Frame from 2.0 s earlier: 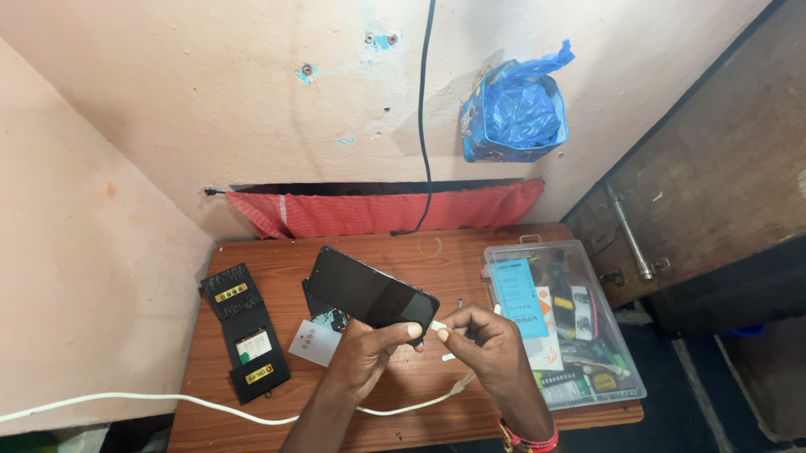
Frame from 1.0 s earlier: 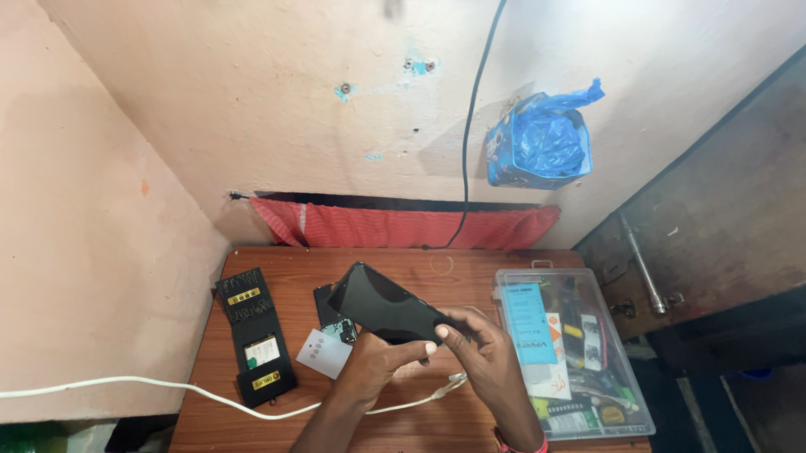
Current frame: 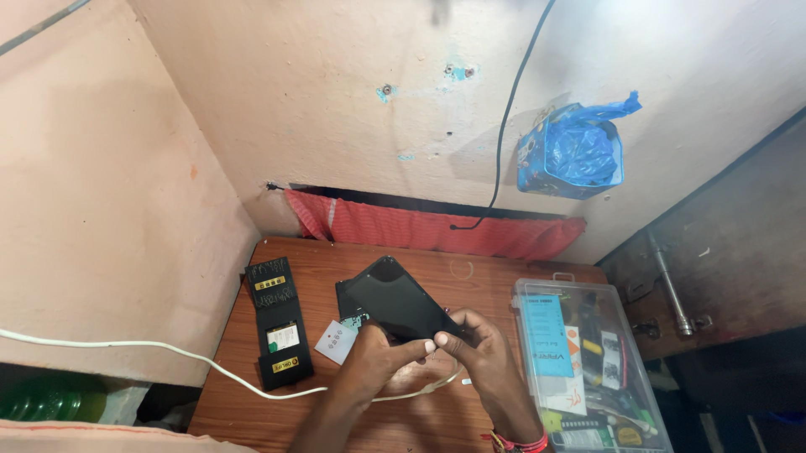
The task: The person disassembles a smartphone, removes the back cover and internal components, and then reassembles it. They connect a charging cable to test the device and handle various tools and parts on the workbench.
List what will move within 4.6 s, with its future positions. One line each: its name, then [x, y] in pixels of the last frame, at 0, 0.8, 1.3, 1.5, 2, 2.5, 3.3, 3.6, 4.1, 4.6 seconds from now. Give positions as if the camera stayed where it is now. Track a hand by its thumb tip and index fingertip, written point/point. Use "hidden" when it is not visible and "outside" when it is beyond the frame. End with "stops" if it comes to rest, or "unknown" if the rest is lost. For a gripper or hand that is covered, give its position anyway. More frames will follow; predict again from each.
white charging cable: [258, 393] [263, 397] [261, 393] [261, 398] [263, 394] [263, 386] [263, 388] [264, 373] [262, 386] [265, 382]
left hand: [432, 346]/[431, 336] [434, 352]/[420, 343] [432, 354]/[429, 344] [433, 353]/[432, 340] [430, 348]/[420, 319] [424, 342]/[411, 300] stops

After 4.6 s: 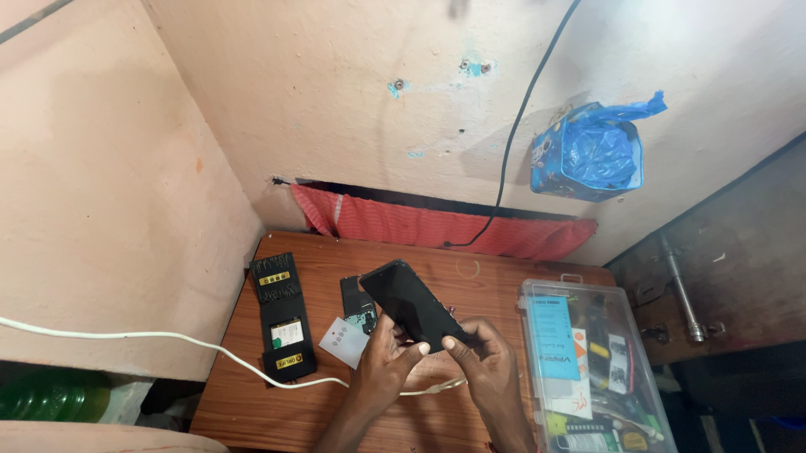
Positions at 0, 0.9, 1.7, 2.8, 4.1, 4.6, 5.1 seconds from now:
white charging cable: [267, 379] [266, 383] [266, 384] [265, 386] [262, 384] [247, 380] [246, 390]
left hand: [426, 347]/[415, 304] [425, 348]/[415, 309] [426, 348]/[418, 315] [425, 348]/[416, 318] [421, 346]/[412, 311] [407, 346]/[403, 308] [405, 346]/[402, 302]
right hand: [445, 339]/[450, 340] [445, 340]/[447, 339] [446, 340]/[448, 342] [446, 342]/[448, 344] [441, 340]/[444, 340] [427, 340]/[431, 345] [428, 342]/[430, 343]

